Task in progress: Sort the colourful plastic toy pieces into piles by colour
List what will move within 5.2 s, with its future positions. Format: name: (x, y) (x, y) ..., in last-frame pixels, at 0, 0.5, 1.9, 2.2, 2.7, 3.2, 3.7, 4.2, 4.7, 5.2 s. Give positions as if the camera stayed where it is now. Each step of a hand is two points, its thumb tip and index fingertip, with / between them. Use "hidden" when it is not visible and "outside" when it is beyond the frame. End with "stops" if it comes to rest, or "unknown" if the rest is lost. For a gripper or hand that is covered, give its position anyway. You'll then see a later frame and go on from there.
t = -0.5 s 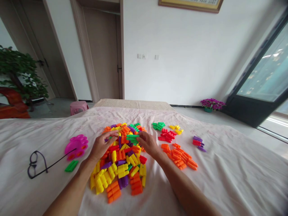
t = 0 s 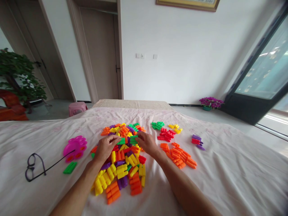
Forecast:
orange toy block: (146, 147) (146, 147) (146, 147) (146, 147) (146, 147) (146, 147) (146, 147) (171, 139) hidden hidden
left hand: (120, 139)/(121, 138) (118, 139)/(119, 136) (99, 140)/(100, 138) stops

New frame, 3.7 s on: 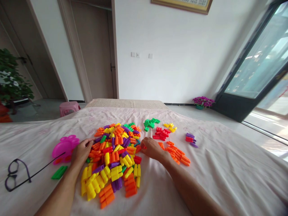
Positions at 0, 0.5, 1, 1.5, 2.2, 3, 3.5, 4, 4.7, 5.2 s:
orange toy block: (141, 147) (166, 138) hidden hidden hidden hidden hidden hidden hidden hidden
orange toy piece: hidden (138, 149) (138, 149) (139, 151) (169, 143) stops
yellow toy piece: hidden hidden hidden hidden hidden (134, 149) (145, 134) (174, 129) hidden hidden
right hand: (141, 150)/(142, 148) (166, 143)/(163, 140) (158, 143)/(154, 142) (140, 154)/(139, 150) (171, 147)/(168, 144) (137, 151)/(137, 151) (149, 137)/(150, 136) (178, 128)/(179, 126) (139, 147)/(133, 143) (137, 152)/(133, 149)

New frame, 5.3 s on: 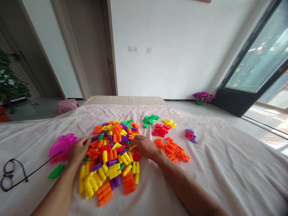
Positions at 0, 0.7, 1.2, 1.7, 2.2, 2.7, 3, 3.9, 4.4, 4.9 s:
yellow toy piece: (132, 148) (169, 123) hidden hidden hidden hidden hidden hidden hidden hidden
small orange toy piece: hidden (134, 152) (134, 152) (136, 148) (162, 135) hidden hidden hidden hidden hidden
red toy block: (136, 157) (136, 157) (136, 157) (136, 157) (136, 157) (136, 157) (136, 157) (152, 130) (157, 125) (157, 126)
right hand: (135, 149)/(132, 147) (171, 126)/(170, 124) (150, 136)/(147, 134) (138, 152)/(137, 148) (164, 138)/(164, 137) (146, 144)/(142, 144) (138, 153)/(136, 150) (152, 133)/(150, 132) (162, 126)/(160, 122) (133, 157)/(131, 149)

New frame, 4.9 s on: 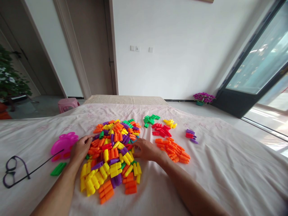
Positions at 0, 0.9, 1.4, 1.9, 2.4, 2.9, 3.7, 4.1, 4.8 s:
yellow toy piece: (133, 151) (170, 123) hidden hidden hidden hidden hidden hidden hidden
yellow toy piece: (139, 168) (139, 168) (139, 168) (137, 164) (151, 136) (176, 125) hidden hidden hidden
yellow toy block: hidden hidden hidden (129, 158) (129, 158) (129, 158) (129, 157) (152, 140) (172, 128)
right hand: (134, 156)/(132, 148) (170, 126)/(171, 121) (154, 133)/(152, 131) (137, 175)/(134, 161) (153, 139)/(153, 138) (176, 126)/(176, 122) (131, 163)/(133, 157) (154, 139)/(151, 140) (175, 128)/(173, 127)

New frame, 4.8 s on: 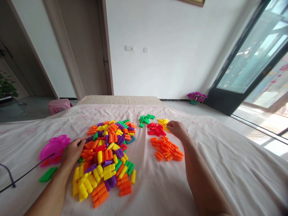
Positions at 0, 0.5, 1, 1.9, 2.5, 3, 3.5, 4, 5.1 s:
yellow toy block: (124, 160) (124, 160) (124, 157) (162, 145) stops
purple toy piece: hidden hidden hidden (126, 155) (139, 140) (148, 130) (182, 131) hidden hidden
red toy piece: (182, 134) (182, 134) (182, 134) (182, 134) (182, 134) (182, 134) (181, 131) (180, 130) (143, 132)
right hand: (169, 127)/(167, 126) (156, 130)/(154, 129) (123, 164)/(123, 153) (162, 138)/(160, 139) (129, 158)/(121, 157) (150, 132)/(147, 133) (182, 134)/(181, 131) (178, 132)/(179, 131) (128, 151)/(127, 148)

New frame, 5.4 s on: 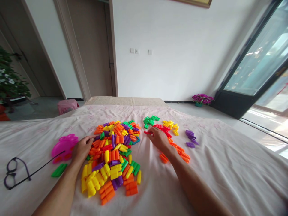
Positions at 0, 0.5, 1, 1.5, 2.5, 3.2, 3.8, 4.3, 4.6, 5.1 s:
red toy piece: hidden hidden hidden hidden (131, 142) (155, 127) hidden hidden hidden hidden
left hand: (93, 138)/(95, 137) (93, 138)/(95, 137) (93, 138)/(95, 137) (93, 138)/(95, 137) (93, 138)/(95, 137) (88, 142)/(87, 133) (91, 138)/(86, 131) (92, 137)/(87, 131) (91, 137)/(86, 131) (89, 137)/(86, 131)
right hand: (149, 135)/(149, 134) (135, 148)/(133, 148) (131, 147)/(130, 145) (132, 145)/(130, 146) (136, 141)/(135, 142) (152, 132)/(150, 128) (142, 141)/(138, 140) (142, 142)/(137, 141) (142, 142)/(136, 141) (138, 145)/(133, 141)

